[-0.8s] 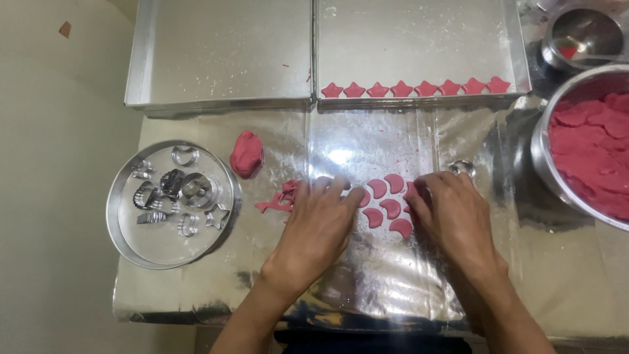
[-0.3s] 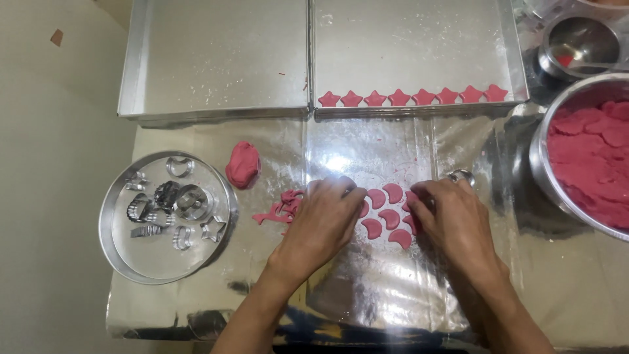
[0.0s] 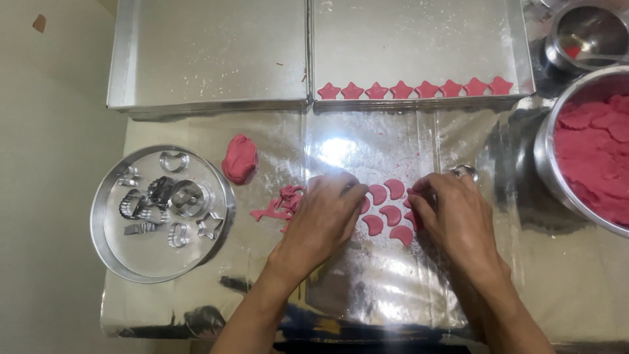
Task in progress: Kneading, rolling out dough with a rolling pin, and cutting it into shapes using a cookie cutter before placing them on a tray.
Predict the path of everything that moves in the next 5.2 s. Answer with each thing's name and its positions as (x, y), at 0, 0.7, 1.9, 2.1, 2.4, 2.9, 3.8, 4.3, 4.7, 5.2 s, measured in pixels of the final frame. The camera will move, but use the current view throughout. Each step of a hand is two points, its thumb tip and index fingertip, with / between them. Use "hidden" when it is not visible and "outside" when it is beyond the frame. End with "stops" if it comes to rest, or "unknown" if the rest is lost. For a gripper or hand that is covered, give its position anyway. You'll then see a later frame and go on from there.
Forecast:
pink crescent dough piece: (411, 195) (399, 149) (324, 74) stops
pink crescent dough piece: (365, 205) (365, 205) (365, 205) (365, 205) (365, 205) (365, 205) (365, 205) (362, 157) (360, 117) (343, 70)
left hand: (360, 205)/(360, 209) (352, 196)/(352, 196) (341, 200)/(351, 192) (339, 202)/(351, 193) (339, 202)/(351, 191) (337, 203)/(350, 192) (358, 204)/(358, 198) (354, 201)/(356, 203) (340, 179)/(341, 164) (353, 190)/(354, 177)
right hand: (411, 202)/(412, 193) (410, 150)/(401, 144) (324, 68)/(322, 72) (325, 66)/(324, 69) (323, 66)/(323, 71) (323, 69)/(323, 68) (374, 171)/(370, 169) (367, 212)/(353, 191) (369, 117)/(360, 116) (343, 66)/(343, 75)

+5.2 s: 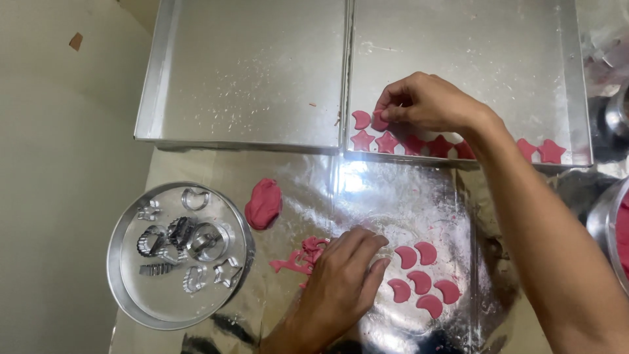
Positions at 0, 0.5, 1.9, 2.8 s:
pink crescent dough piece: (407, 257) (407, 257) (406, 259) (395, 125)
left hand: (384, 259)/(386, 245) (384, 260)/(386, 247) (404, 257)/(416, 246) (405, 278)/(409, 267)
right hand: (381, 116)/(379, 124) (381, 113)/(378, 119) (412, 269)/(406, 251) (394, 122)/(396, 124)

